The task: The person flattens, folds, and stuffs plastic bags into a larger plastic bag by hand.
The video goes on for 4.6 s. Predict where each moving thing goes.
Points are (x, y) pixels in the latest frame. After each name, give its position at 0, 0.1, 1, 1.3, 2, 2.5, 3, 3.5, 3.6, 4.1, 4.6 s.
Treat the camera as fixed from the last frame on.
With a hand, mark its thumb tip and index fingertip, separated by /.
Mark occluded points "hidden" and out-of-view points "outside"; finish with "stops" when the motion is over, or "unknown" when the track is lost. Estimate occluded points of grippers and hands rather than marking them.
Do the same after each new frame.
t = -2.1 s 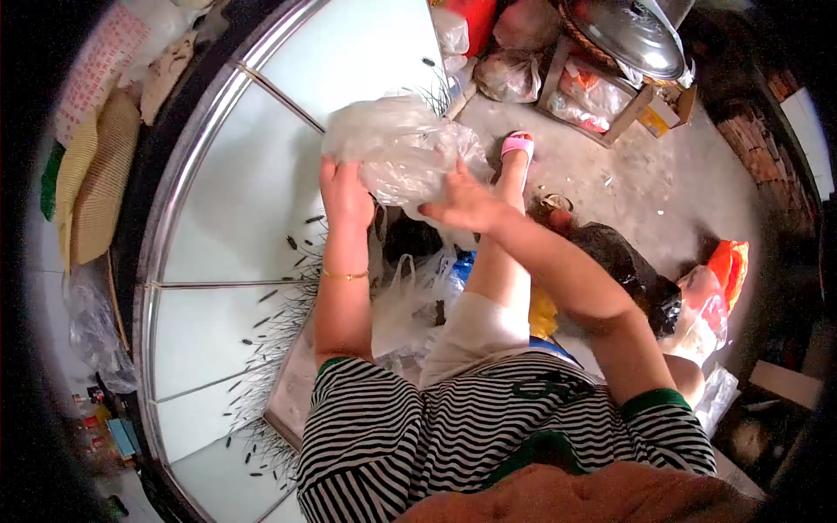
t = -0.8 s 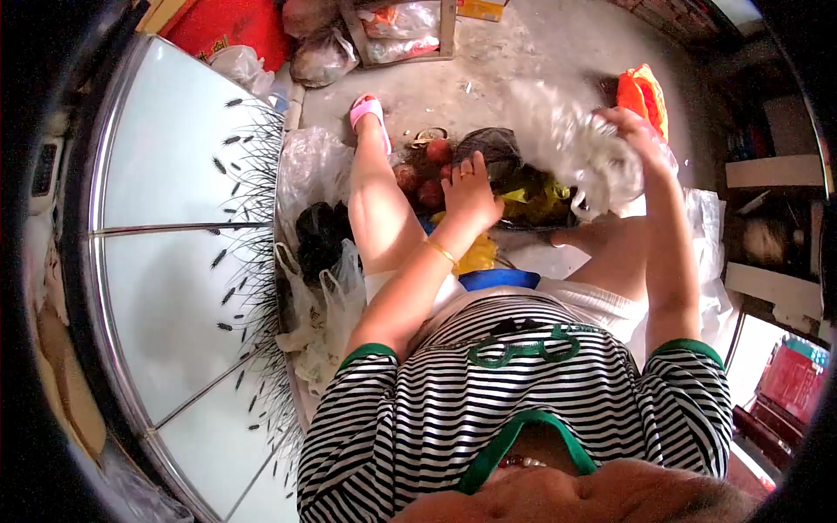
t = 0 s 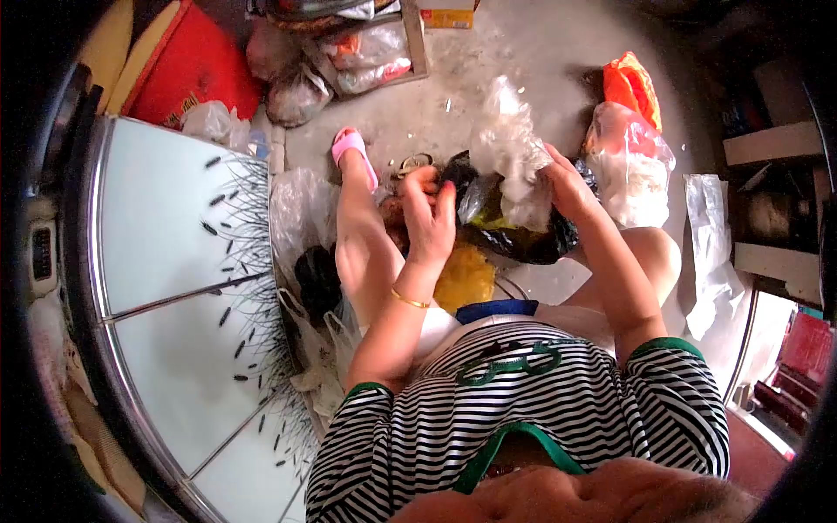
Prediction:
crinkled translucent beige plastic bag: (513, 150) (520, 137) (591, 128) (580, 154) (566, 179) (552, 155) (545, 185) (544, 161) (575, 164) (537, 202) (520, 206)
left hand: (453, 188)/(437, 171) (499, 199)/(487, 175) (378, 120)/(413, 92) (350, 143)/(325, 122) (592, 208)/(589, 178) (509, 173)/(499, 155) (542, 133)/(548, 110) (491, 174)/(470, 143) (519, 197)/(508, 155) (519, 191)/(527, 168) (498, 197)/(483, 161)
right hand: (536, 157)/(522, 143) (536, 165)/(530, 137) (658, 170)/(645, 158) (661, 168)/(647, 152) (596, 194)/(570, 188) (648, 170)/(672, 147) (556, 219)/(544, 185) (597, 167)/(579, 161) (585, 179)/(593, 160) (572, 201)/(592, 152) (527, 199)/(518, 185)

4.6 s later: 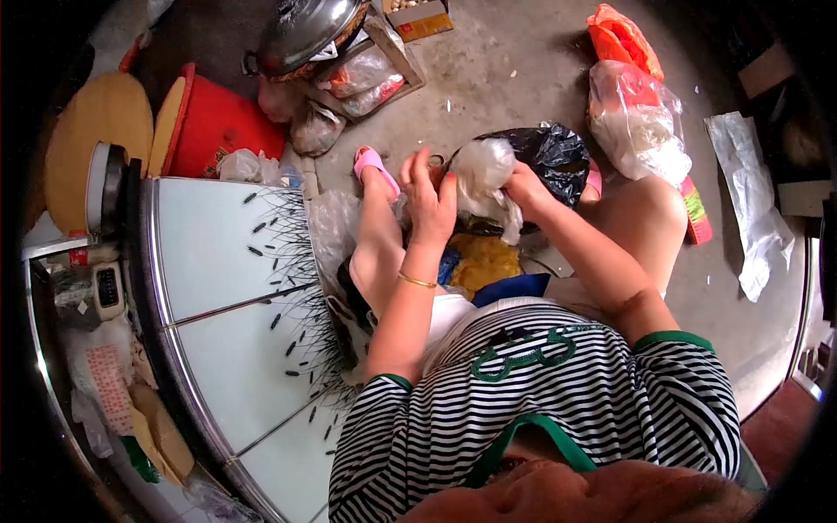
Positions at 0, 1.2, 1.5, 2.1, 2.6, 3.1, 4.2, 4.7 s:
large black plastic bag: (543, 163) (503, 157) (457, 177) (496, 182) (501, 187) stops
white plastic carrier bag: hidden (366, 375) (366, 375) (366, 375) (340, 364) (258, 366) (267, 243) (399, 146)
left hand: (450, 177)/(424, 149) (446, 188)/(442, 178) (387, 208)/(374, 187) (403, 347)/(373, 344) (326, 359)/(329, 359) (232, 380)/(228, 372) (276, 221)/(233, 176) (393, 130)/(379, 100)
right hand: (488, 173)/(479, 162) (500, 181)/(495, 165) (437, 205)/(438, 181) (515, 166)/(514, 165) (428, 174)/(426, 169) (267, 267)/(277, 238) (257, 181)/(246, 170) (380, 65)/(369, 60)

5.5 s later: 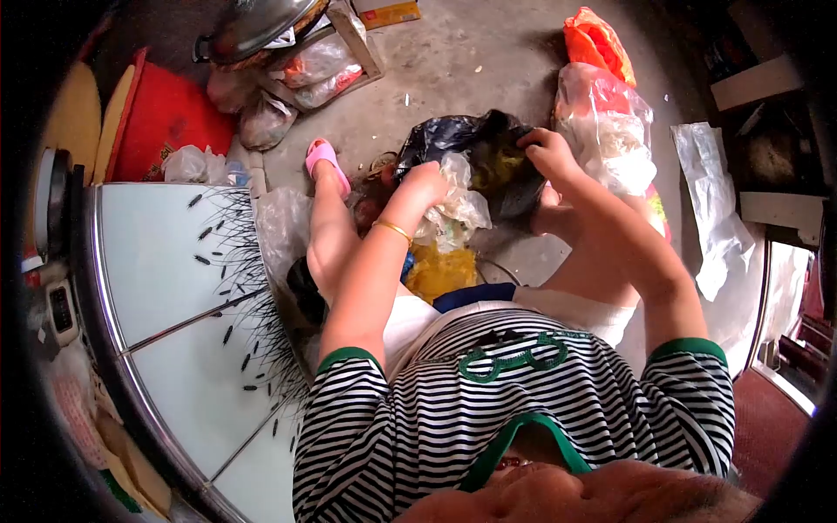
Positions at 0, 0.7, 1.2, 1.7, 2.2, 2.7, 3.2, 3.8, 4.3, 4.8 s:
large black plastic bag: (477, 157) (474, 138) (478, 134) (493, 134) (469, 125) (464, 160) (434, 173) (390, 211) (417, 214) (417, 214)
white plastic carrier bag: (452, 207) (519, 163) (491, 186) hidden hidden hidden hidden hidden hidden hidden
clear plastic carrier bag: hidden hidden hidden hidden hidden hidden (332, 314) (305, 341) (187, 296) (185, 151)
left hand: (441, 181)/(439, 172) (514, 156)/(519, 146) (503, 141)/(517, 147) (511, 170)/(515, 179) (520, 174)/(512, 174) (314, 213)/(318, 192) (355, 321)/(335, 304) (272, 328)/(275, 326) (122, 367)/(112, 340) (219, 280)/(198, 250)
right hand: (529, 150)/(522, 144) (549, 135)/(542, 109) (530, 173)/(506, 149) (523, 187)/(502, 163) (538, 149)/(522, 124) (537, 132)/(531, 108) (507, 142)/(504, 105) (424, 183)/(403, 150) (255, 283)/(247, 259) (257, 109)/(251, 115)

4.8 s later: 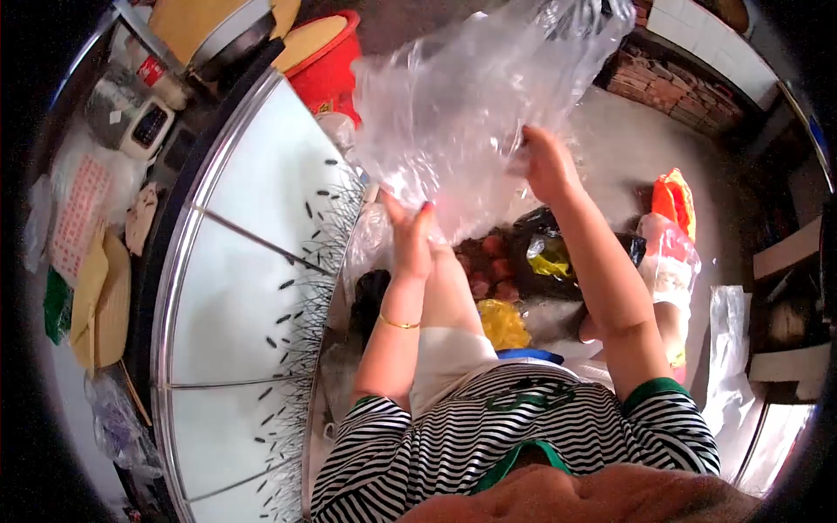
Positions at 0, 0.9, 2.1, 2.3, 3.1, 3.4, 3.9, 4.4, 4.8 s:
large black plastic bag: (556, 255) (556, 255) (565, 246) (576, 242) (564, 236) (576, 245) (565, 247) stops
clear plastic carrier bag: (471, 111) (586, 244) (609, 227) (572, 256) hidden hidden hidden hidden hidden
left hand: (430, 203)/(397, 178) (545, 197)/(555, 173) (547, 234)/(524, 198) (533, 244)/(525, 235) (541, 249)/(540, 246) (536, 229)/(530, 227) (536, 230)/(531, 230) (531, 231)/(526, 229) (395, 225)/(389, 222)
right hand: (522, 129)/(509, 128) (572, 237)/(577, 167) (604, 225)/(603, 200) (568, 260)/(564, 241) (550, 267)/(553, 262) (551, 257)/(553, 252) (543, 260)/(542, 254) (548, 257)/(545, 251) (568, 243)/(566, 236)

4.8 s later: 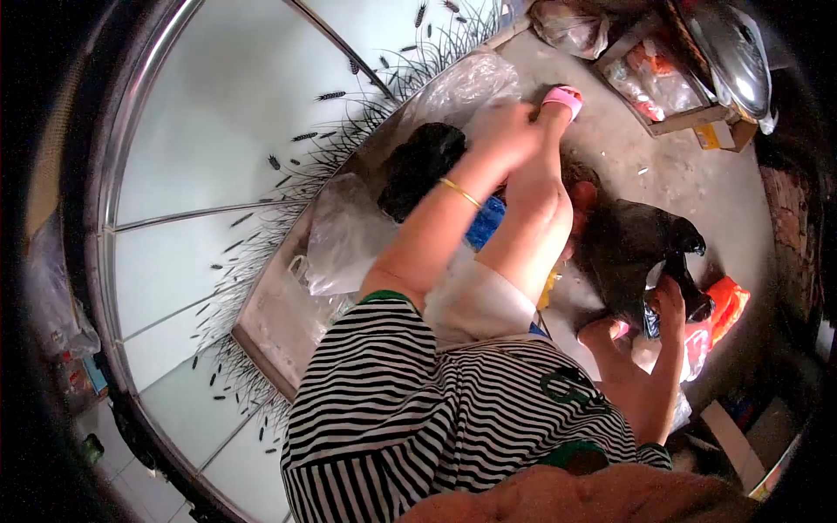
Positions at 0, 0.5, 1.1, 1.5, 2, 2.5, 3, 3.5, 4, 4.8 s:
large black plastic bag: (641, 255) (652, 269) (652, 269) (652, 269) (652, 269) (652, 269) (652, 269) (652, 269) (652, 273) (637, 273)
small black plastic bag: (418, 167) (430, 168) (558, 75) (742, 230) (753, 256) (707, 369) (680, 325) (719, 313) (685, 274) hidden
left hand: (538, 125)/(528, 109) (434, 181)/(431, 173) (455, 58)/(451, 30) (751, 130)/(754, 109) (779, 111)/(795, 134) (784, 294)/(781, 288) (672, 296)/(709, 274) (726, 326)/(741, 301) (695, 243)/(696, 224) (675, 270)/(674, 262)
right hand: (660, 290)/(661, 277) (652, 322)/(655, 306) (668, 275)/(705, 211) (771, 277)/(779, 261) (739, 344)/(765, 336) (707, 383)/(766, 331) (710, 314)/(728, 298) (721, 318)/(738, 299) (684, 284)/(694, 272) (618, 278)/(620, 266)

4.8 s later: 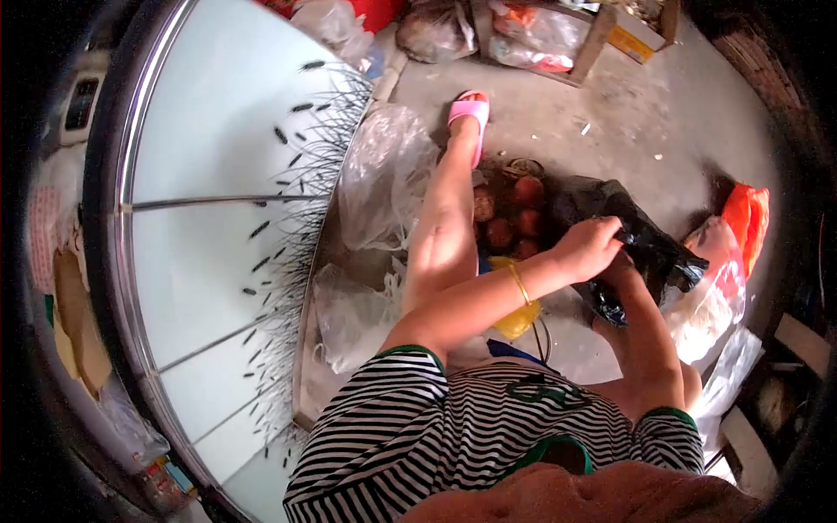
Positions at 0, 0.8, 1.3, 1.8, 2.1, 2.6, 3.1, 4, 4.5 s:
large black plastic bag: (621, 242) (618, 242) (616, 238) (617, 253) (617, 253) (617, 253) (625, 265) (599, 227) (592, 220)
large clear plastic bag: (386, 177) (386, 177) (374, 161) (311, 114) (493, 304) (738, 397) (716, 304) (683, 258) (670, 241)
left hand: (617, 241)/(613, 232) (460, 124)/(455, 130) (410, 162)/(406, 155) (302, 168)/(306, 155) (447, 250)/(475, 248) (700, 361)/(748, 262) (718, 269)/(736, 216) (677, 271)/(679, 272) (686, 280)/(690, 284)
right hand: (590, 263)/(590, 247) (604, 255)/(602, 238) (610, 266)/(607, 251) (633, 225)/(656, 176) (492, 264)/(506, 120) (780, 308)/(805, 295) (700, 283)/(711, 249) (695, 307)/(706, 283) (698, 311)/(704, 288)

